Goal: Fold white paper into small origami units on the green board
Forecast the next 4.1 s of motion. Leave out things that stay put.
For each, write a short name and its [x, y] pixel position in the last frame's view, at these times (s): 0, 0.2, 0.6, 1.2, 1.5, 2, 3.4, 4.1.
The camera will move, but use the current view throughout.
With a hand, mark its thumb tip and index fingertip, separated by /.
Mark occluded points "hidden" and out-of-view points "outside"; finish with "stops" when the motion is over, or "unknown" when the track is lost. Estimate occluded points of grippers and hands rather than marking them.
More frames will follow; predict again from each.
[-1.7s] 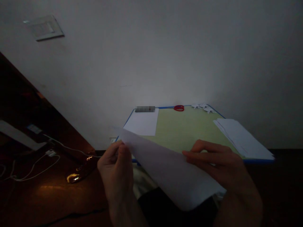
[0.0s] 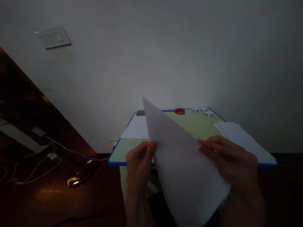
folded white paper sheet: [184, 169] [183, 165] [183, 165] [187, 160] [188, 155] [188, 158] [188, 144] [190, 143]
left hand: [157, 144]/[158, 151] [163, 146]/[162, 151] [160, 141]/[161, 147] [171, 150]/[167, 149] [170, 149]/[169, 149] [168, 151]/[165, 152] [165, 151]/[161, 154] [162, 147]/[158, 155]
right hand: [202, 148]/[199, 143] [201, 145]/[198, 140] [200, 142]/[197, 136] [206, 139]/[205, 134] [207, 139]/[208, 133] [209, 138]/[210, 132] [213, 136]/[216, 130] [214, 135]/[217, 129]

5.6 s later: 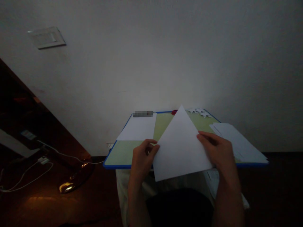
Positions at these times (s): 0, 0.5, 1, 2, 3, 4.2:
folded white paper sheet: [180, 149] [176, 149] [176, 154] [175, 150] [175, 149] [172, 151]
left hand: [158, 146]/[157, 144] [158, 155]/[159, 151] [161, 159]/[160, 152] [159, 158]/[160, 154] [159, 158]/[160, 153] [158, 159]/[160, 155]
right hand: [198, 136]/[199, 133] [188, 136]/[189, 134] [160, 144]/[162, 145] [165, 135]/[165, 137] [169, 129]/[169, 130] [156, 119]/[158, 111]

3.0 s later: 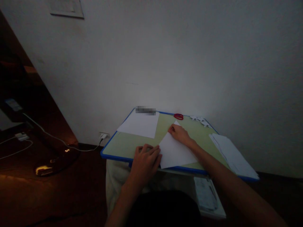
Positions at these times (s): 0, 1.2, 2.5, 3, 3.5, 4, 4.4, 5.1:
folded white paper sheet: [176, 150] [172, 152] [177, 147] [178, 147] [177, 147] [175, 147] [175, 144] [171, 143]
left hand: [161, 156]/[162, 151] [159, 156]/[161, 153] [160, 157]/[161, 151] [160, 157]/[161, 151] [160, 156]/[161, 152] [159, 154]/[160, 153] [157, 147]/[159, 147] [171, 130]/[171, 127]
right hand: [171, 130]/[170, 131] [161, 118]/[163, 111] [174, 105]/[175, 104] [173, 121]/[175, 121] [174, 118]/[177, 118] [174, 117]/[176, 118] [181, 118]/[179, 120] [177, 123]/[177, 120]

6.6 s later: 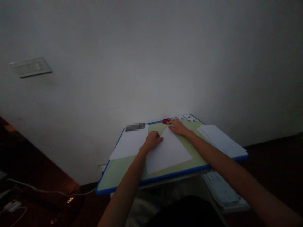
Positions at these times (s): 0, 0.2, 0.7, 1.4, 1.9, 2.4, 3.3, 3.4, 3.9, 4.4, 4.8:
folded white paper sheet: [167, 153] [167, 154] [168, 154] [169, 156] [171, 153] [170, 152] [171, 155] [172, 155] [173, 149] [173, 145] [171, 150]
left hand: [162, 138]/[160, 138] [164, 138]/[162, 137] [165, 141]/[166, 138] [167, 144]/[167, 138] [167, 142]/[166, 137] [166, 142]/[163, 134] [166, 182]/[170, 162] [164, 178]/[171, 165] [166, 154]/[165, 154] [163, 157]/[166, 143] [160, 168]/[165, 160]
right hand: [169, 127]/[167, 124] [168, 129]/[166, 127] [168, 131]/[165, 130] [165, 131]/[163, 131] [166, 128]/[163, 127] [165, 127]/[162, 127] [192, 177]/[178, 159] [193, 172]/[179, 159] [183, 151]/[183, 151] [183, 151]/[180, 137] [186, 158]/[182, 158]

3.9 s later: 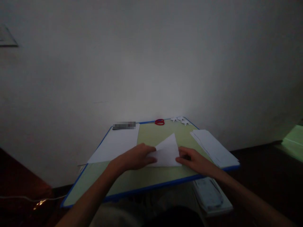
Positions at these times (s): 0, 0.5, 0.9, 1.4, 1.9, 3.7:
folded white paper sheet: [164, 155] [164, 151] [162, 157] [163, 159] [158, 139] [128, 181]
left hand: [155, 161]/[154, 161] [152, 164]/[157, 147] [146, 179]/[154, 168] [126, 188]/[141, 158] [143, 147]/[142, 158] unknown
right hand: [175, 159]/[174, 158] [175, 159]/[173, 142] [178, 168]/[173, 166] [182, 148]/[180, 152] [184, 140]/[178, 131] [150, 162]/[139, 156]

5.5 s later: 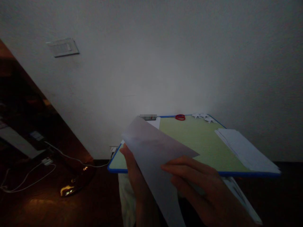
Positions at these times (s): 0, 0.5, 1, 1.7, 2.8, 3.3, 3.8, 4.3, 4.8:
folded white paper sheet: [156, 158] [166, 148] [196, 157] [191, 144] [174, 146] [173, 154] [173, 152] [168, 146] [171, 150]
left hand: [125, 145]/[149, 135] [151, 152]/[159, 142] [192, 180]/[184, 155] [191, 176]/[190, 161] unknown
right hand: [175, 181]/[162, 172] [167, 196]/[163, 157] [197, 191]/[189, 177] [201, 185]/[197, 168] [196, 198]/[180, 188] [189, 172]/[180, 169] [182, 145]/[178, 141] [176, 150]/[173, 141] [181, 141]/[178, 137]

